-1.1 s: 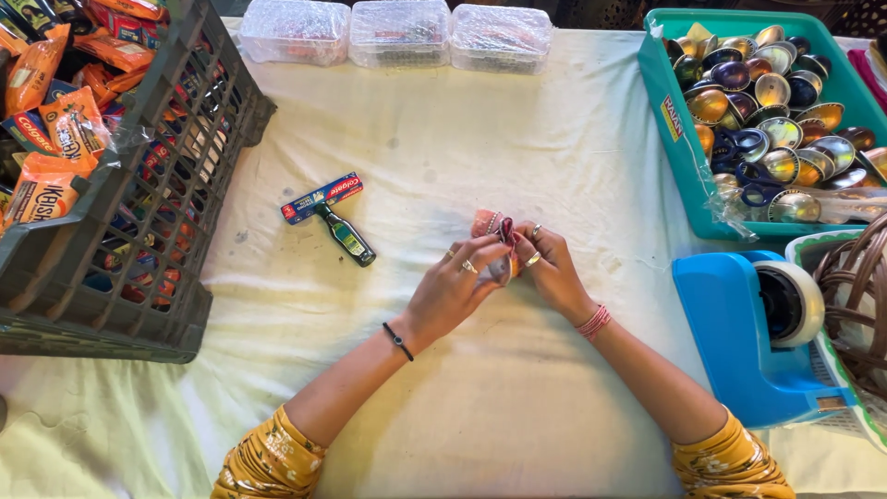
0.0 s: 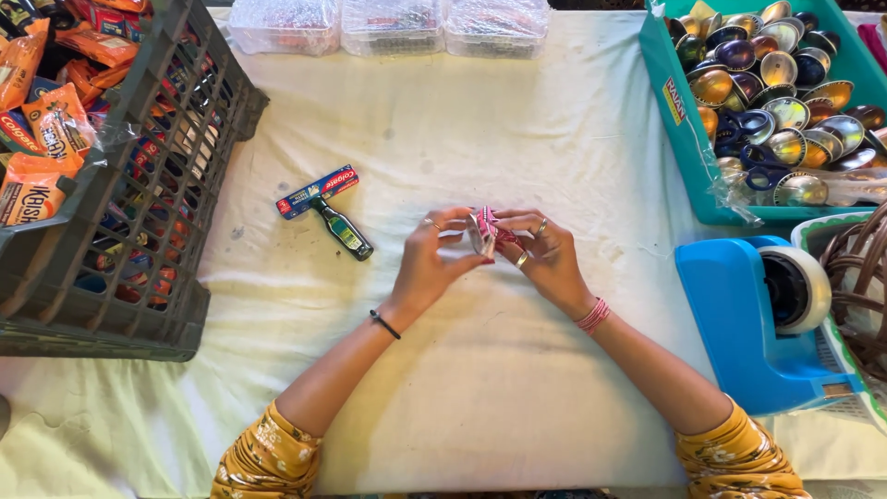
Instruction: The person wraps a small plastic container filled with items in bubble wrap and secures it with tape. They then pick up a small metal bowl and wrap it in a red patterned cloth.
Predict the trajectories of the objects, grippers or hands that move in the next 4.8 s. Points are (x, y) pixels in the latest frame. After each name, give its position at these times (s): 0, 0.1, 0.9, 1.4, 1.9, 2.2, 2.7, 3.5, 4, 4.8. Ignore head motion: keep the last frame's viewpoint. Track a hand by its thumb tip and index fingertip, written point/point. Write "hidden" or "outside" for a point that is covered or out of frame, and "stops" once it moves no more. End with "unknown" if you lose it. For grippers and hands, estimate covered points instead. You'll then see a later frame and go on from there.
small copper-colored metal bowl: (478, 236) (482, 243) (478, 237) (486, 243) (482, 235) (478, 227) (473, 229) (470, 235) (466, 231) (459, 228)
red patterned cloth: (491, 229) (498, 236) (490, 231) (492, 235) (491, 231) (492, 256) (506, 240) (501, 237) (497, 230) (468, 228)
left hand: (487, 255)/(469, 211) (491, 265)/(479, 218) (482, 259)/(470, 212) (484, 266)/(480, 219) (481, 261)/(473, 213) (480, 253)/(473, 204) (487, 253)/(467, 207) (483, 258)/(473, 211) (485, 254)/(467, 212) (477, 247)/(441, 185)
right hand: (501, 244)/(497, 223) (506, 238)/(499, 227) (501, 247)/(501, 227) (503, 242)/(498, 224) (504, 242)/(502, 224) (499, 250)/(497, 247) (501, 242)/(502, 233) (504, 239)/(499, 231) (505, 242)/(500, 227) (497, 260)/(478, 230)

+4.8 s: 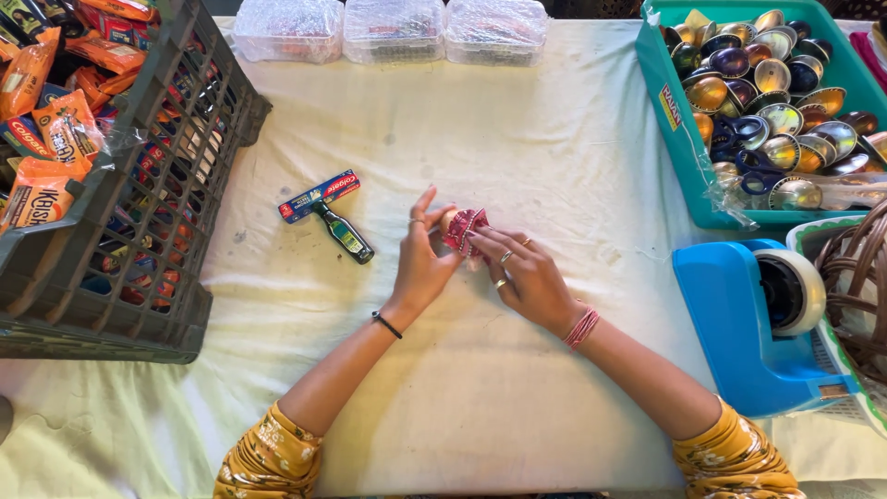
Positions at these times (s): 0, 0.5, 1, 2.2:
left hand: (475, 248)/(439, 188) (465, 247)/(451, 197) (479, 248)/(461, 204) (473, 251)/(462, 218)

